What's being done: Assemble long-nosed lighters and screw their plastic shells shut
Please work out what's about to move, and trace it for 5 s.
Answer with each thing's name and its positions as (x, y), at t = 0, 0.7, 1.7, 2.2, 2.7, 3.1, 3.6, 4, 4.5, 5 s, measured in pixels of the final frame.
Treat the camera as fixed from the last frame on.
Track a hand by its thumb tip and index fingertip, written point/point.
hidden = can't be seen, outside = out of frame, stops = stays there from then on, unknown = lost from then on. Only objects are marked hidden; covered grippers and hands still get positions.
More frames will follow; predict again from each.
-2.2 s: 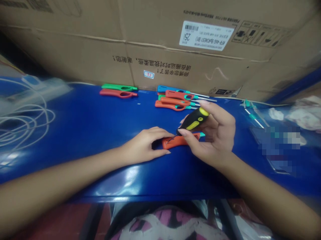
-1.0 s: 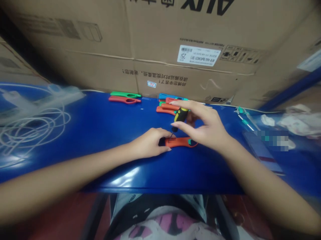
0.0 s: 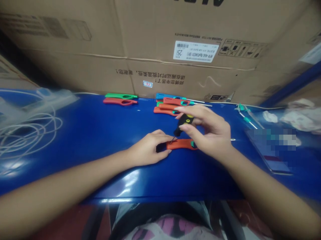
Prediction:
right hand: (182, 127)/(177, 111) (184, 123)/(180, 107) (185, 124)/(180, 102) (179, 122)/(180, 112) (184, 123)/(172, 110) (185, 124)/(172, 110) (182, 127)/(172, 116) (181, 129)/(170, 114) (179, 127)/(175, 114) (182, 126)/(170, 112)

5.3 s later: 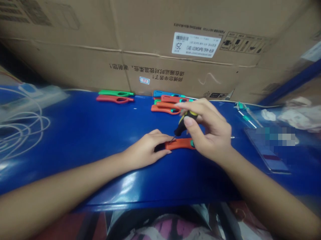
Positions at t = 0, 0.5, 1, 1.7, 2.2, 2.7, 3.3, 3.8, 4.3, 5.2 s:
black and yellow screwdriver: (183, 123) (179, 123) (183, 125) (179, 129) (181, 127) (188, 124) (180, 122) (179, 126) (209, 98) (192, 120)
left hand: (171, 152)/(177, 141) (170, 152)/(177, 141) (171, 152)/(177, 144) (171, 151)/(174, 147) (171, 152)/(176, 145) (171, 151)/(178, 141) (171, 152)/(178, 142) (171, 152)/(175, 145) (165, 150)/(173, 139) (167, 142)/(170, 134)
right hand: (184, 122)/(176, 106) (185, 124)/(169, 108) (178, 128)/(174, 114) (178, 134)/(168, 119) (176, 132)/(169, 119) (181, 124)/(178, 116) (185, 123)/(172, 106) (179, 127)/(169, 116) (214, 93)/(223, 89) (197, 125)/(191, 118)

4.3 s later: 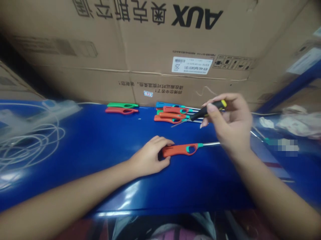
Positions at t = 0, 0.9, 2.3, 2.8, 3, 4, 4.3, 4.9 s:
black and yellow screwdriver: (203, 112) (193, 128) stops
orange long-nosed lighter: (183, 149) (180, 147) (175, 107) (173, 104) stops
red lighter shell half: (121, 111) (121, 111) (121, 111) (121, 111) (121, 111) (127, 115) (138, 128) (172, 145)
red lighter shell half: (121, 112) (121, 112) (121, 112) (121, 112) (121, 112) (127, 116) (138, 130) (172, 147)
left hand: (168, 158)/(175, 147) (170, 150)/(172, 143) (164, 105)/(165, 101) (164, 104)/(164, 100) (164, 103)/(162, 99) (123, 122)/(119, 124) (130, 135)/(128, 137) (163, 154)/(170, 141)
right hand: (207, 108)/(215, 104) (197, 133)/(191, 127) (207, 118)/(207, 121) (195, 127)/(197, 126) (191, 133)/(190, 127) (193, 134)/(189, 127) (189, 138)/(184, 125) (182, 155)/(186, 155)

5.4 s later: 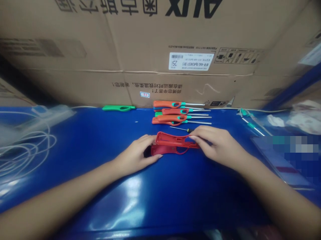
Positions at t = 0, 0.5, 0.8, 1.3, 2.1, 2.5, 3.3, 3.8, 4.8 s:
red lighter shell half: (176, 140) (173, 167) (173, 167) (172, 164) (175, 164) (174, 165) (157, 157) (167, 155) (167, 155)
red lighter shell half: (169, 150) (170, 148) (172, 148) (171, 149) (173, 148) (171, 148) (157, 143) stops
metal lighter nozzle with teal collar and wires: (252, 125) (252, 125) (252, 125) (252, 125) (252, 125) (245, 122) (226, 112) (181, 150) (177, 156)
left hand: (160, 155)/(164, 141) (161, 155)/(166, 141) (161, 166)/(171, 154) (159, 159)/(166, 154) (162, 175)/(169, 155) (164, 173)/(167, 161) (147, 162)/(147, 156) (164, 158)/(167, 145) (164, 161)/(168, 158)
right hand: (193, 138)/(190, 141) (184, 158)/(192, 160) (184, 158)/(182, 153) (183, 157)/(182, 157) (199, 129)/(198, 127) unknown

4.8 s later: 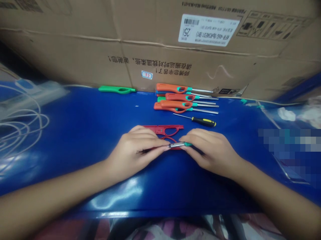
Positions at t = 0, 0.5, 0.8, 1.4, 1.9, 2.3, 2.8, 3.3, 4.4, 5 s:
metal lighter nozzle with teal collar and wires: (181, 145) (179, 146) (180, 145) (179, 146) (178, 145) (176, 149) (177, 149) (178, 152) (193, 145) (186, 146)
left hand: (166, 149)/(171, 146) (169, 150)/(172, 149) (169, 149)/(172, 150) (171, 150)/(171, 155) (170, 155)/(169, 150) (170, 154)/(168, 153) (170, 154)/(169, 155) (170, 155)/(173, 154) (161, 146)/(169, 139) (158, 142)/(164, 142)
right hand: (183, 147)/(180, 143) (186, 146)/(181, 143) (187, 144)/(181, 141) (189, 145)/(182, 142) (185, 147)/(181, 143) (184, 150)/(178, 145) (185, 151)/(178, 149) (186, 155)/(179, 153) (185, 146)/(193, 147) (183, 146)/(187, 148)

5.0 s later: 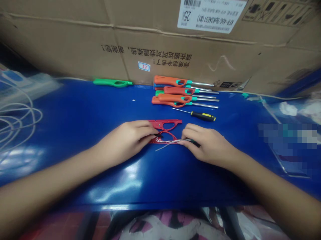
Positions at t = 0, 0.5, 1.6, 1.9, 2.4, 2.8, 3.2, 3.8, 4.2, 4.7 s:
right hand: (181, 141)/(185, 143) (186, 142)/(186, 145) (181, 140)/(184, 144) (181, 140)/(185, 143) (181, 141)/(189, 142) (181, 141)/(191, 140) (182, 140)/(184, 141) stops

